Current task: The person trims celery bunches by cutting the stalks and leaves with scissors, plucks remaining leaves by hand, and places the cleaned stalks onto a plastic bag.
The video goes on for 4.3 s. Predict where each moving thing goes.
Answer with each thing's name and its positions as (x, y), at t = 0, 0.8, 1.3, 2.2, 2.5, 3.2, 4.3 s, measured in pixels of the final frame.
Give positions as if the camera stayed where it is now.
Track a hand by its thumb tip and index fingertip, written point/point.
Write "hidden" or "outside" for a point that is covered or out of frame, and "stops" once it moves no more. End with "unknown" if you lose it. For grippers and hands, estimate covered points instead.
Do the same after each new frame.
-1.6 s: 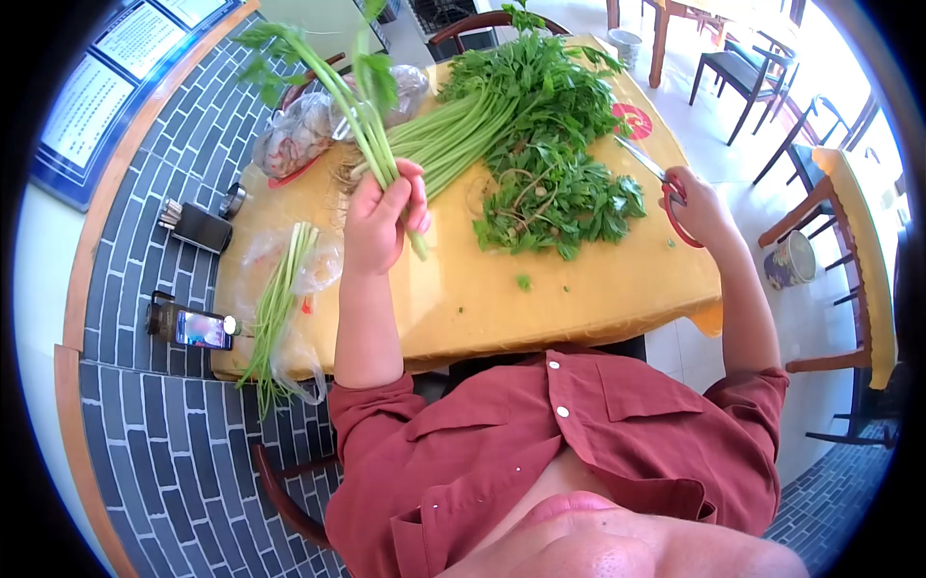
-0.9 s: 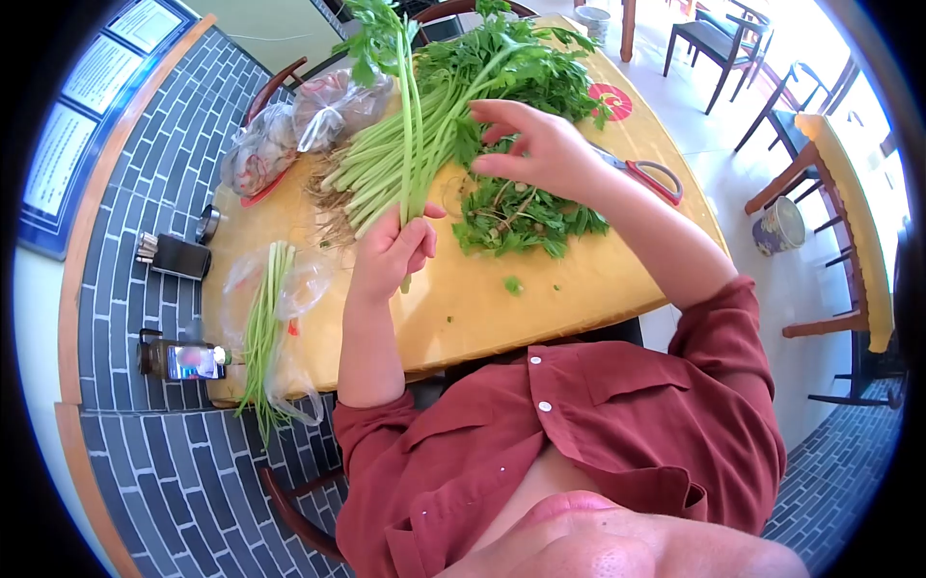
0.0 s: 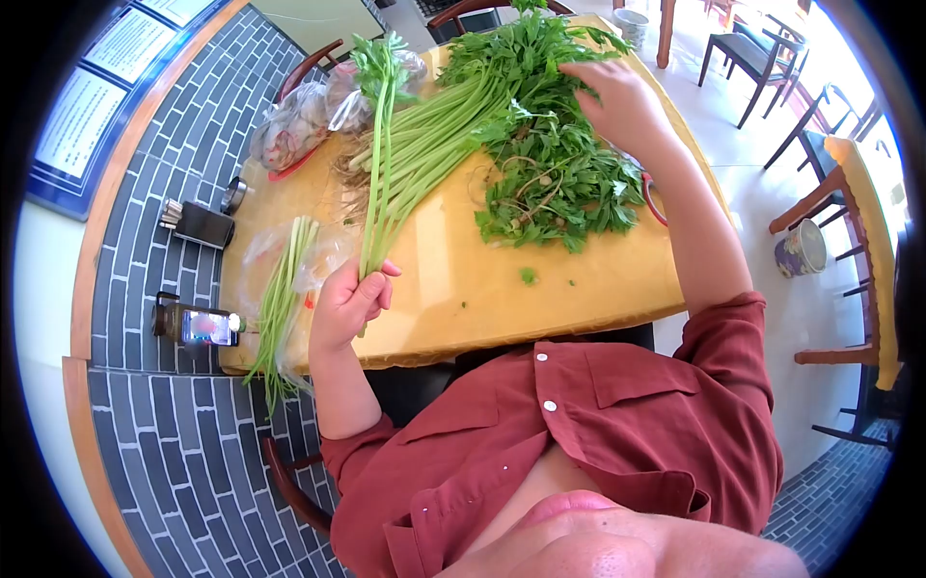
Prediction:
celery bunch with trimmed base: (382, 195) (412, 194) (369, 198) (367, 204) (374, 202) (311, 204) (400, 239)
left hand: (379, 274)/(391, 269) (394, 282)/(400, 281) (363, 293)/(373, 291) (331, 304)/(338, 301) (340, 293)/(348, 291) (299, 304)/(311, 300) (319, 305)/(316, 284)
right hand: (573, 96)/(566, 71) (514, 151)/(501, 140) (560, 127)/(540, 97) (533, 154)/(531, 151) (530, 128)/(528, 126) (534, 177)/(532, 174) (477, 156)/(452, 141)

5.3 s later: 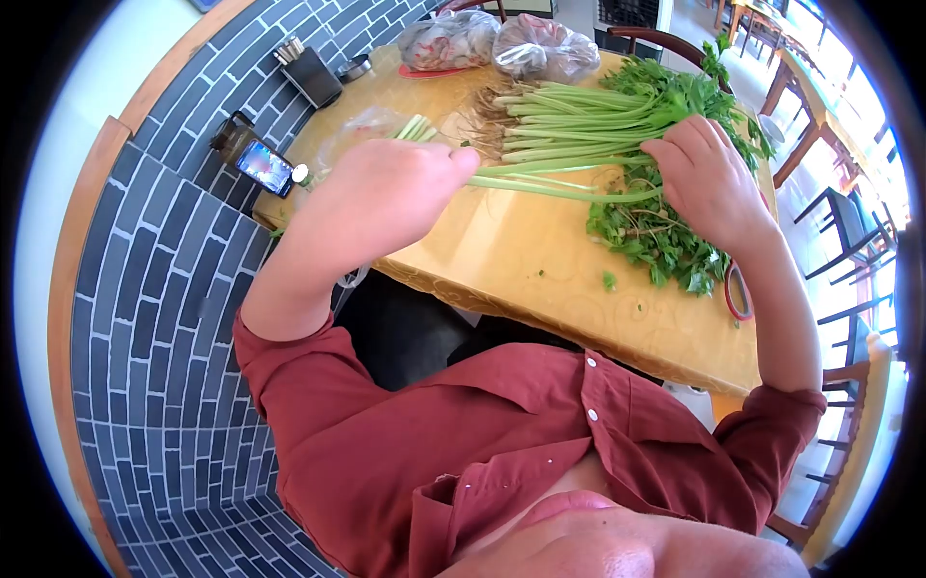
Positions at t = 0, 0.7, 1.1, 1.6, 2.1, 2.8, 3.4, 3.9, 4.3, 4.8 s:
celery bunch with trimmed base: (543, 182) (540, 154) (540, 151) (553, 163) (558, 162) (555, 144) (545, 157) (555, 154) (563, 158) (542, 145)
left hand: (445, 178)/(450, 171) (416, 173)/(419, 160) (409, 172)/(406, 166) (424, 172)/(423, 171) (430, 170)/(429, 168) (405, 159)/(410, 153) (415, 171)/(419, 167) (429, 171)/(430, 167) (445, 175)/(447, 172) (406, 168)/(412, 163)
right hand: (669, 169)/(664, 150) (714, 148)/(708, 131) (657, 162)/(645, 137) (651, 173)/(654, 167) (663, 171)/(664, 164) (695, 132)/(696, 110) (645, 140)/(654, 132) (657, 137)/(660, 129) (658, 147)/(660, 141) (670, 129)/(675, 92)

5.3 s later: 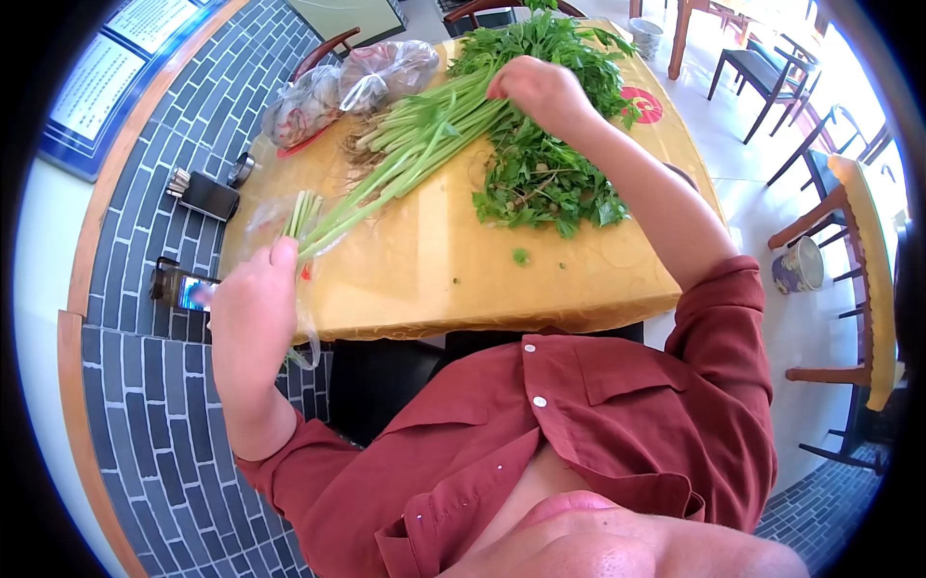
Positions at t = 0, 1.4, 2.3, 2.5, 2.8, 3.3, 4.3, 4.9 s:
celery bunch with trimmed base: (383, 185) (313, 217) (219, 289) (255, 274) (269, 275) (279, 264) hidden hidden
celery bunch with roots: hidden hidden hidden hidden hidden hidden (454, 120) (353, 56)
left hand: (277, 271)/(279, 261) (249, 303)/(244, 290) (225, 268)/(228, 263) (248, 246)/(252, 245) (266, 238)/(272, 234) (255, 234)/(271, 231) (416, 153)/(418, 134) (337, 106)/(360, 114)
right hand: (514, 80)/(506, 88) (493, 96)/(488, 92) (537, 137)/(528, 134) (536, 141)/(527, 138) (533, 146)/(525, 144) (535, 156)/(524, 145) (532, 165)/(527, 152) (527, 171)/(520, 148)

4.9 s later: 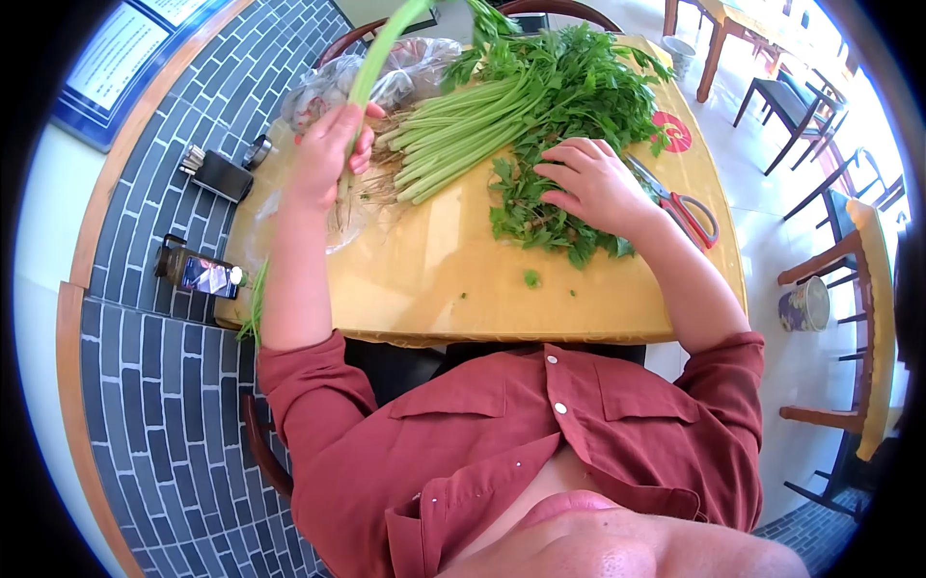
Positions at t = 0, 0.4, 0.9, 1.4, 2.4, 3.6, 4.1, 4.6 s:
celery bunch with roots: (379, 55) (386, 114) (430, 161) (439, 177) (444, 174) (452, 146) (441, 138) (440, 152)
left hand: (358, 107)/(382, 116) (353, 187)/(387, 187) (394, 224)/(424, 223) (405, 228)/(442, 229) (411, 228)/(443, 227) (393, 238)/(423, 238) (380, 240)/(409, 240) (386, 246)/(416, 244)
right hand: (550, 194)/(545, 169) (551, 155)/(542, 131) (515, 108)/(499, 92) (520, 104)/(513, 85) (527, 106)/(523, 98) (555, 87)/(539, 66) (587, 81)/(574, 74) (538, 103)/(553, 101)

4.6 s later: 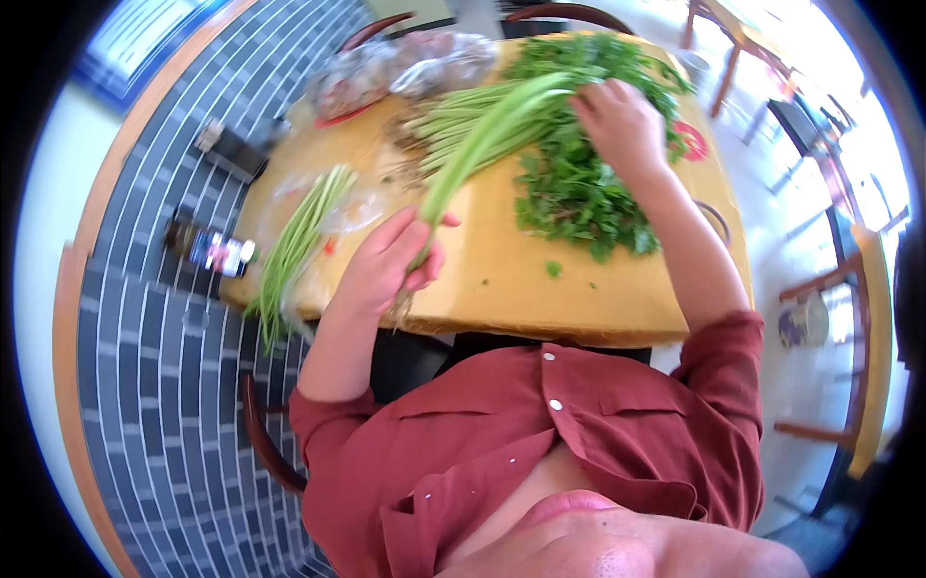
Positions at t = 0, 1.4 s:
celery bunch with roots: (482, 134) (441, 111)
left hand: (422, 220)/(451, 221) (381, 216)/(415, 216)
right hand: (575, 99)/(589, 99) (613, 106)/(608, 82)

